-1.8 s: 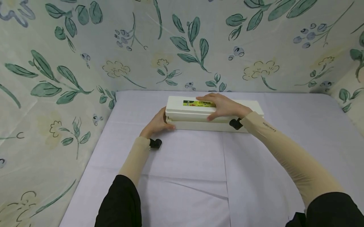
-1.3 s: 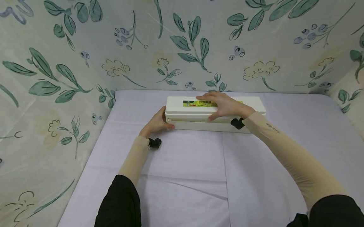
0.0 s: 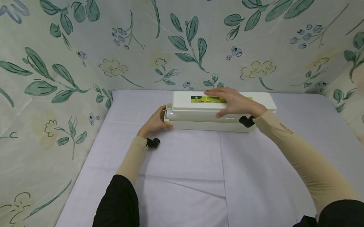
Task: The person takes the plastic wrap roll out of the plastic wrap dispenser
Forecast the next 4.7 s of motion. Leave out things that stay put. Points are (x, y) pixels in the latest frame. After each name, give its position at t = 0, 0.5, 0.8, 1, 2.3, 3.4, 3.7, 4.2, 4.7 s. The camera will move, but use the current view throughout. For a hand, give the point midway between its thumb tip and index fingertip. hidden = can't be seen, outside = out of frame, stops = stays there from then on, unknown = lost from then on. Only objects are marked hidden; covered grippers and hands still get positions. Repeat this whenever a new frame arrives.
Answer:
white dispenser lid with green-yellow label: hidden (230, 102) (234, 102) (236, 102) (256, 104) (273, 106) (277, 108) (282, 110) (287, 112)

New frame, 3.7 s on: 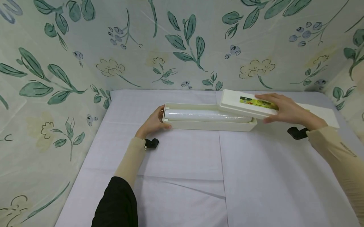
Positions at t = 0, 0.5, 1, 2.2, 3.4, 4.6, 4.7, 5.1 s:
white dispenser lid with green-yellow label: (276, 107) (282, 109) (287, 111) (301, 115) (318, 122) (324, 135) stops
right hand: (262, 109) (267, 110) (271, 111) (288, 113) (304, 117) (311, 129) (311, 130) (312, 133)

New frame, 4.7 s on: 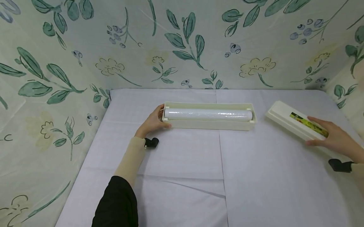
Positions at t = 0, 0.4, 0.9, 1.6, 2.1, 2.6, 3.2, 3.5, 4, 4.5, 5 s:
right hand: (312, 129) (313, 132) (312, 133) (312, 134) (308, 124) (293, 112) (276, 105) (271, 104) (260, 104) (249, 103) (240, 104)

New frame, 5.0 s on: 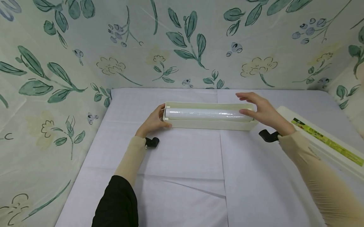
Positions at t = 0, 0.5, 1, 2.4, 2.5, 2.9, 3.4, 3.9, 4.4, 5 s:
right hand: (241, 104) (233, 105) (224, 106) (205, 111) (205, 112) (201, 113) (201, 113) (201, 113) (201, 112) (204, 108)

